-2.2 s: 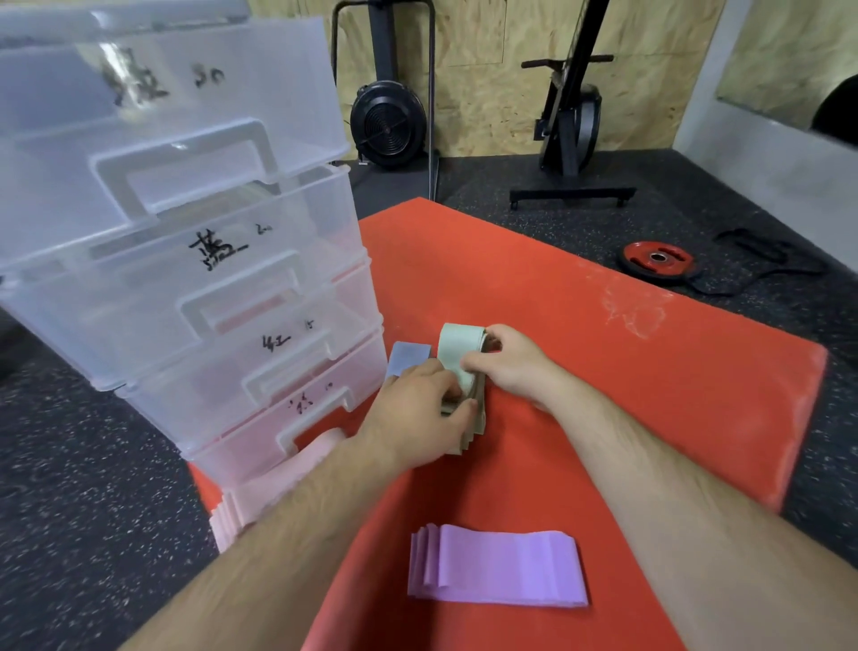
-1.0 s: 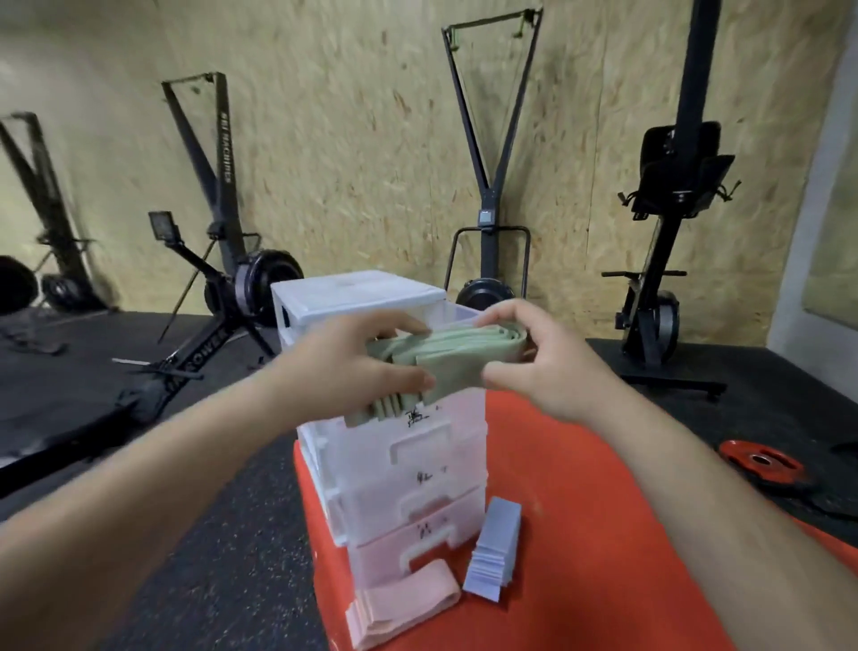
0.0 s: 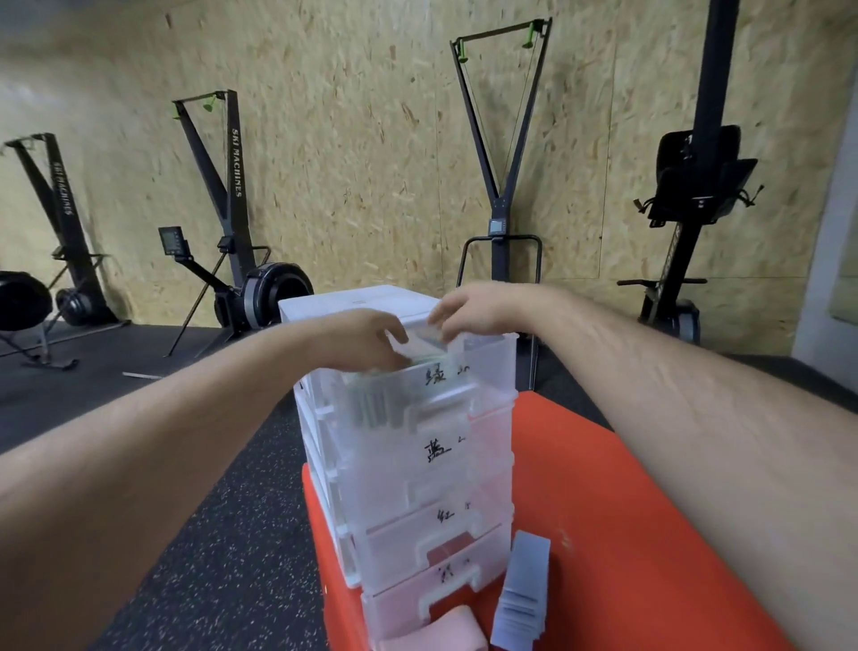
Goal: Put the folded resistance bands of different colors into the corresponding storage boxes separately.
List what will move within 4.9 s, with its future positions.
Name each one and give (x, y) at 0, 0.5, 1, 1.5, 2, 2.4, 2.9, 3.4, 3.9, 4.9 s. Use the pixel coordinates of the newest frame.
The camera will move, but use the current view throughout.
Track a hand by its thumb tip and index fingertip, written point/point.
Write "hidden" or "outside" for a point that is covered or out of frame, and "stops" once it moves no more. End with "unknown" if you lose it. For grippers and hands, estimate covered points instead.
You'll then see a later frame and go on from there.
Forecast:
blue folded resistance bands: (523, 591) (523, 591) (523, 591) (523, 591) (541, 585) (541, 603) (546, 600) (552, 578) (428, 409) (414, 444)
clear drawer labeled 绿 (green): (426, 392) (415, 378) (400, 366) stops
left hand: (407, 358)/(408, 343) (411, 455)/(403, 414) (442, 464)/(433, 406) (530, 630)/(526, 560) (546, 604)/(539, 614) (532, 593)/(526, 598) (549, 590)/(544, 577) (537, 597)/(552, 552) (419, 406)/(448, 384) (421, 429)/(432, 418)
right hand: (444, 340)/(426, 325) (451, 417)/(439, 383) (459, 445)/(441, 399) (545, 597)/(539, 553) (539, 581)/(546, 604) (543, 601)/(563, 607) (552, 592)/(547, 581) (572, 582)/(598, 506) (481, 420)/(469, 389) (456, 423)/(442, 419)

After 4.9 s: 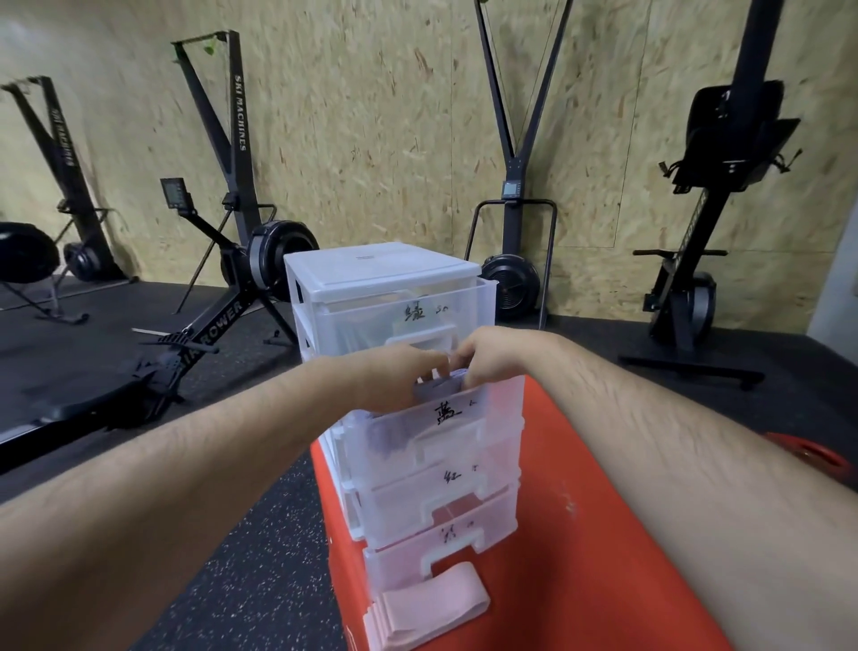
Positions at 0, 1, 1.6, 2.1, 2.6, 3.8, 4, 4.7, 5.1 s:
blue folded resistance bands: (422, 403) (386, 402) stops
pink folded resistance bands: (426, 605) (426, 605) (426, 605) (459, 611) (465, 550) (432, 470) (389, 460) stops
clear drawer labeled 蓝 (blue): (440, 427) (416, 393) stops
clear drawer labeled 红 (red): (445, 487) (445, 487) (445, 487) (445, 487) (445, 487) (445, 487) (449, 487) (420, 455) (420, 455)
left hand: (431, 388)/(442, 378) (435, 465)/(439, 406) (447, 622)/(455, 588) (457, 610)/(445, 550) (433, 583)/(440, 549) (437, 471)/(432, 458) (443, 512)/(439, 494) (527, 630)/(532, 570) outside
right hand: (466, 384)/(452, 380) (465, 447)/(443, 411) (475, 576)/(482, 553) (470, 599)/(474, 595) (512, 537)/(501, 516) (484, 467)/(479, 451) (468, 508)/(462, 484) (555, 607)/(533, 555) outside

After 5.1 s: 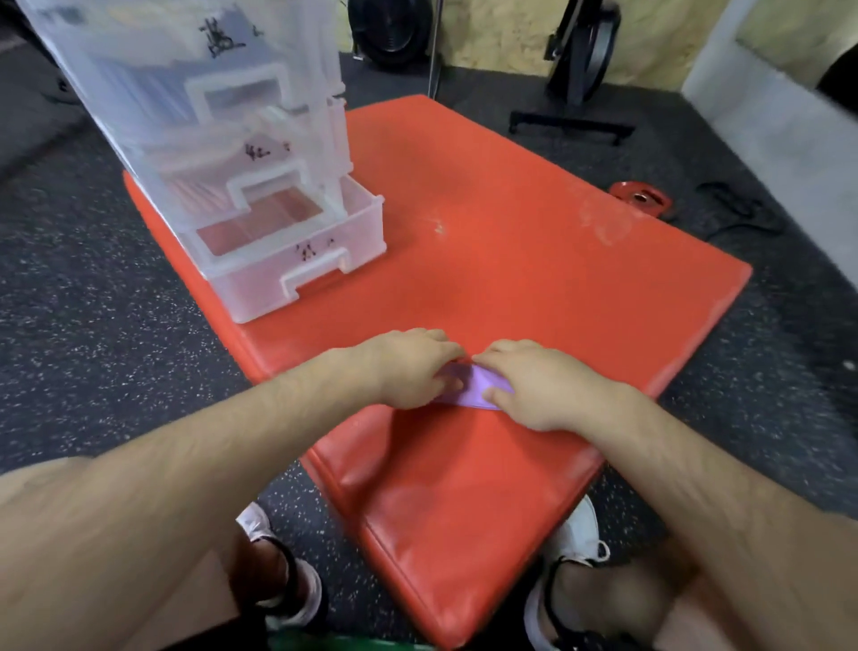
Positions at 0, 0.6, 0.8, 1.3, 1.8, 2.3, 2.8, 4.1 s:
purple folded resistance bands: (475, 385) (441, 362) (397, 310) (253, 179) (137, 195) stops
clear drawer labeled 红 (red): (255, 169) (255, 169) (255, 169) (255, 169) (255, 169) (255, 169) (247, 155) (255, 85)
clear drawer labeled 紫 (purple): (308, 262) (308, 262) (308, 262) (308, 262) (289, 250) (259, 217) (280, 192) (280, 192)
left hand: (453, 381)/(460, 358) (421, 374)/(422, 357) (372, 330)/(378, 309) (238, 215)/(245, 207) (161, 194)/(156, 210) (183, 246)/(180, 208) (166, 175)/(131, 127) outside
right hand: (484, 389)/(470, 354) (480, 357)/(473, 345) (455, 307)/(435, 298) (329, 185)/(301, 181) (273, 286)/(266, 270) (220, 288)/(215, 242) (210, 243)/(189, 176) (128, 61)/outside

